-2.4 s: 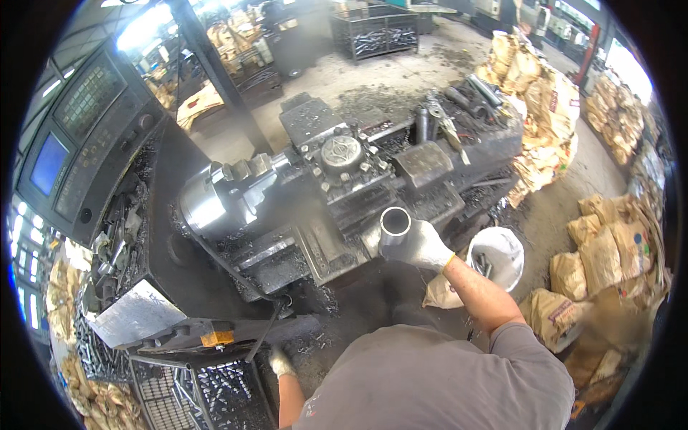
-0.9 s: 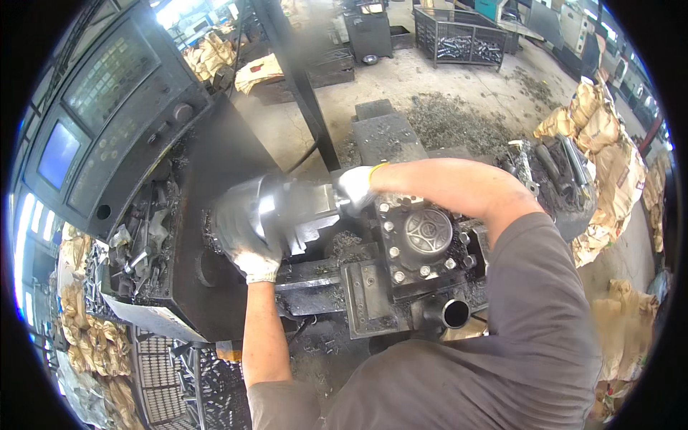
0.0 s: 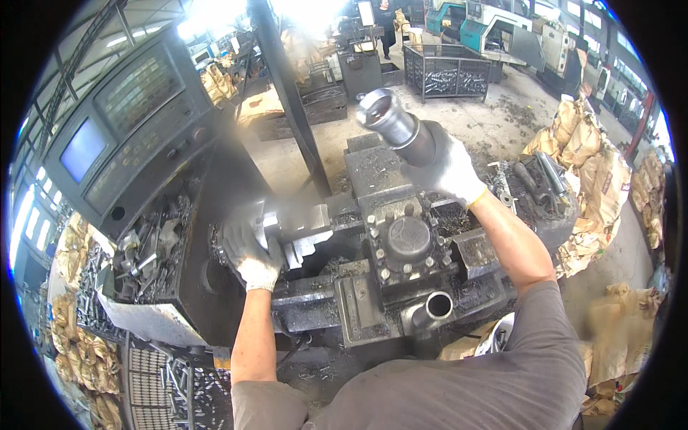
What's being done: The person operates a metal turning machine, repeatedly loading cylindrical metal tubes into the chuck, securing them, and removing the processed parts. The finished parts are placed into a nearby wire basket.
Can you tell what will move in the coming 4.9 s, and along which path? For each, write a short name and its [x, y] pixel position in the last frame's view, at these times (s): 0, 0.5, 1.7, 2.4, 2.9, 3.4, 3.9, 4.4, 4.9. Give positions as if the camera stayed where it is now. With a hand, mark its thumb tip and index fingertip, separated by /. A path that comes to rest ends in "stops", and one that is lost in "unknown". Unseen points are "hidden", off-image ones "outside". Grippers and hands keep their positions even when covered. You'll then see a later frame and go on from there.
flared steel tube: [428, 312] [428, 312] [362, 356] [313, 269] [348, 217] [333, 217] stops
flared steel tube: [398, 129] [354, 331] hidden hidden hidden hidden hidden hidden hidden
steel split sleeve half: [409, 148] [367, 341] [344, 360] [325, 286] [342, 224] hidden hidden hidden hidden
steel split sleeve half: [420, 135] [374, 331] [368, 314] [340, 272] [342, 213] hidden hidden hidden hidden
left hand: [273, 238]/[248, 219] [356, 320]/[355, 312] [330, 328]/[355, 332] [285, 231]/[290, 216] [304, 269]/[299, 256] [226, 382]/[239, 382] [231, 376]/[233, 377] [202, 196]/[178, 172] [262, 271]/[251, 257]
right hand: [407, 169]/[419, 128] [379, 361]/[382, 330] [375, 347]/[370, 323] [335, 304]/[333, 259] [373, 231]/[365, 215] [354, 233]/[349, 219] [360, 211]/[356, 191] [413, 333]/[409, 322] [396, 346]/[392, 337]

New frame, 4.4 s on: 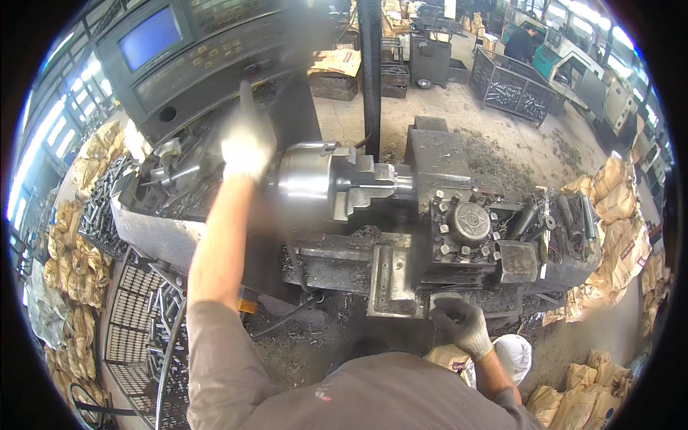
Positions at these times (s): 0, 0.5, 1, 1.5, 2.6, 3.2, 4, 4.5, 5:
flared steel tube: hidden hidden hidden hidden hidden hidden [146, 341] outside hidden
flared steel tube: hidden hidden hidden hidden hidden hidden [151, 348] outside outside
left hand: [262, 119]/[242, 88] [307, 214]/[299, 196] outside outside outside [150, 424]/[147, 427] [152, 420]/[147, 424] outside outside
right hand: [438, 318]/[436, 305] [414, 328]/[411, 318] [299, 422]/[293, 414] outside [154, 373]/[159, 369] [163, 347]/[165, 348] [148, 346]/[150, 343] outside outside

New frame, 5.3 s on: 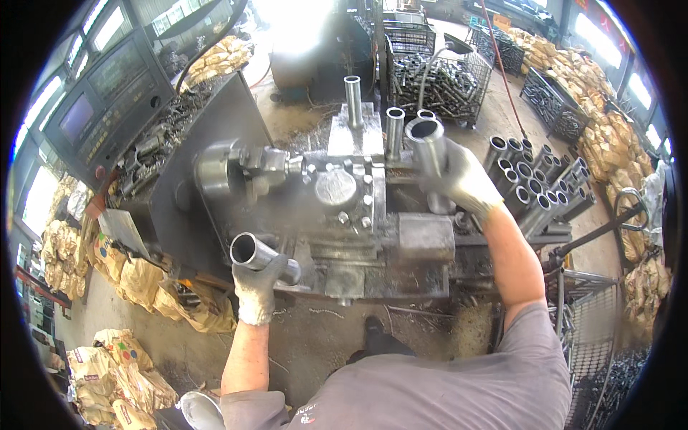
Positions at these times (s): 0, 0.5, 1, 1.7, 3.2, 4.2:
flared steel tube: [432, 163] [353, 118] [363, 115] stops
flared steel tube: [263, 259] [285, 261] [240, 177] [289, 241] [289, 241] [248, 265]
flared steel tube: [292, 166] [292, 166] [292, 166] [293, 161] [284, 290] [341, 270]
steel split sleeve half: hidden hidden hidden hidden [272, 295] [241, 266]
left hand: [287, 261]/[275, 245] [303, 266]/[296, 250] [258, 188]/[251, 178] [252, 225]/[249, 198] [256, 274]/[279, 273] [217, 244]/[244, 241]
right hand: [418, 183]/[426, 158] [350, 124]/[363, 115] [324, 156]/[331, 153] [299, 186]/[301, 180] [300, 320]/[305, 306] [290, 274]/[300, 267]

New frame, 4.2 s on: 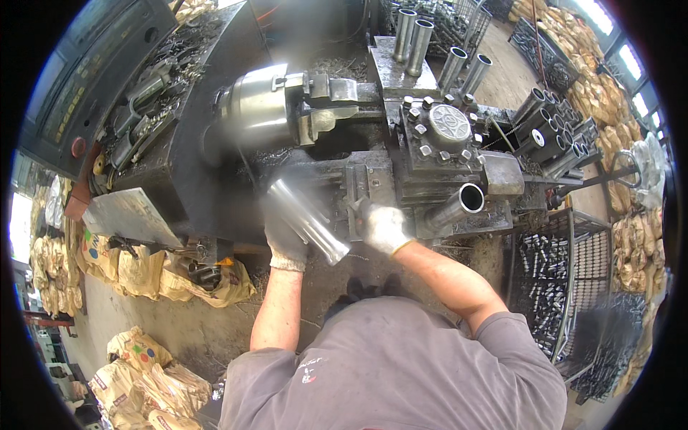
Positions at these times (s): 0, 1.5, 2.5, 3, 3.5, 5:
flared steel tube: [308, 220] [360, 100] [358, 97] [361, 98] [361, 98] hidden
flared steel tube: [454, 207] [454, 207] [454, 207] [454, 207] [454, 207] outside
left hand: [257, 202]/[294, 192] [273, 264]/[277, 259] [207, 276]/[217, 280] [122, 140]/[107, 126] [191, 180]/[180, 164] [469, 417]/[466, 411]
right hand: [357, 221]/[364, 212] [381, 121]/[372, 107] [371, 110]/[366, 86] [519, 159]/[515, 147] [500, 217]/[498, 206] outside

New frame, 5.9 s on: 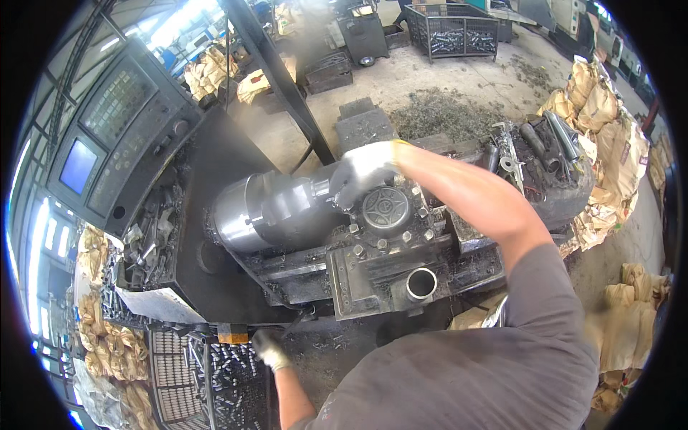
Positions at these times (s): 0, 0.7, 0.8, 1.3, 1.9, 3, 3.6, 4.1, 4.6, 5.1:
flared steel tube: [319, 189] [319, 189] [319, 189] [319, 189] [316, 186] [335, 301] [513, 327] hidden hidden hidden
flared steel tube: [414, 288] [414, 288] [414, 288] [414, 288] [414, 288] [414, 288] [414, 288] [341, 332] [304, 272] [346, 181]
steel split sleeve half: hidden hidden hidden hidden hidden [357, 311] [328, 319] [330, 333] [306, 271] [352, 186]
steel split sleeve half: hidden hidden hidden hidden hidden [360, 304] [360, 291] [355, 286] [317, 265] [349, 174]
left hand: [266, 329]/[264, 327] [258, 208]/[254, 173] [256, 202]/[242, 173] [254, 196]/[249, 179] [256, 203]/[248, 181] [345, 288]/[355, 285] [308, 293]/[341, 293] [321, 300]/[344, 304] [282, 276]/[296, 250] [283, 334]/[286, 329]
right hand: [348, 209]/[345, 203] [338, 177]/[341, 181] [342, 185]/[354, 186] [385, 107]/[390, 102] [344, 209]/[336, 198] [356, 326]/[364, 315] [505, 324]/[517, 310] [365, 317]/[355, 291] [305, 297]/[319, 272] [370, 182]/[362, 165]

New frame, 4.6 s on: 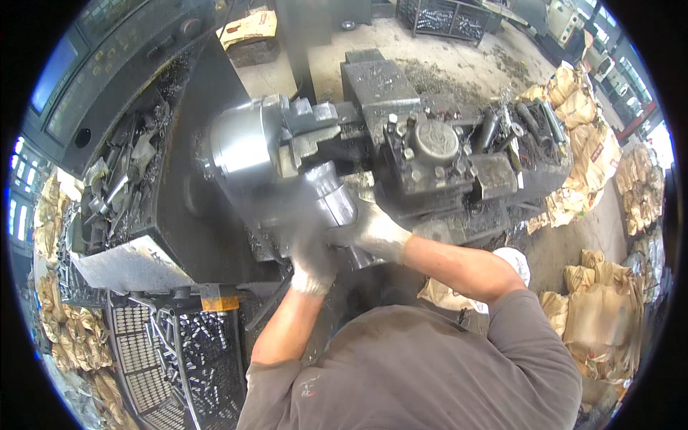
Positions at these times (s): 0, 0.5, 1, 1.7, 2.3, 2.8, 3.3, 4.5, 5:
flared steel tube: [335, 210] [362, 121] [346, 130] [342, 124] [342, 124] hidden hidden hidden hidden
steel split sleeve half: [328, 213] [367, 128] hidden hidden hidden hidden hidden hidden hidden
steel split sleeve half: [343, 204] [363, 116] hidden hidden hidden hidden hidden hidden hidden
left hand: [305, 216]/[314, 189] [274, 299]/[274, 293] [215, 327]/[229, 327] [196, 290]/[171, 284] [252, 178]/[234, 161] outside [523, 415]/[532, 413] [198, 419]/[201, 418] [200, 418]/[205, 418]
right hand: [330, 243]/[335, 216] [388, 125]/[378, 109] [373, 144]/[373, 132] [401, 222]/[387, 205] [386, 298]/[377, 286] [336, 409]/[330, 403] [317, 425]/[313, 419] [167, 322]/[160, 322] [167, 312]/[165, 308]

